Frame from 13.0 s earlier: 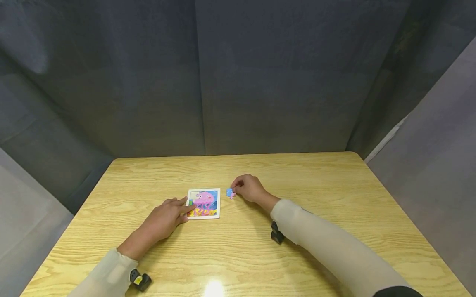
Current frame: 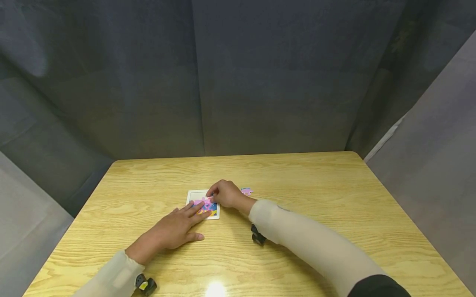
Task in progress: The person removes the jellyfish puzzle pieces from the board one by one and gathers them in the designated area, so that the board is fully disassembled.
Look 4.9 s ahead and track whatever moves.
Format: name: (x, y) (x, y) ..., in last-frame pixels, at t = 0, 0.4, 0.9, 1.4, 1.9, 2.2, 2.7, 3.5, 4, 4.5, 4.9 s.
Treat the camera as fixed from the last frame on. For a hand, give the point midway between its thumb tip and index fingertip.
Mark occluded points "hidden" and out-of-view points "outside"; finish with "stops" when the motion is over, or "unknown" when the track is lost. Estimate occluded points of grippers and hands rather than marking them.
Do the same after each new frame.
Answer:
blue and pink notched corner puzzle piece: (212, 196) (213, 196) (213, 194) (212, 194) (211, 194) (212, 193) (216, 192) (231, 192) (244, 191) (254, 190) (258, 190)
right hand: (217, 198) (217, 199) (217, 194) (218, 194) (217, 193) (218, 192) (222, 190) (237, 189) (249, 188) (259, 187) (263, 187)

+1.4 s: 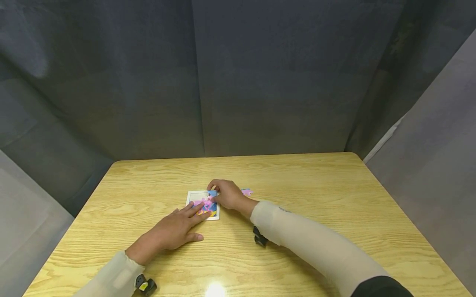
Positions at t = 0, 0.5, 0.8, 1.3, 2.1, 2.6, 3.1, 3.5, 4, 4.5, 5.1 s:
blue and pink notched corner puzzle piece: (212, 195) (211, 194) (212, 194) (216, 192) (231, 192) (244, 191) (254, 190) (258, 190) stops
right hand: (217, 195) (217, 193) (218, 193) (222, 191) (237, 190) (249, 189) (259, 188) (263, 188) stops

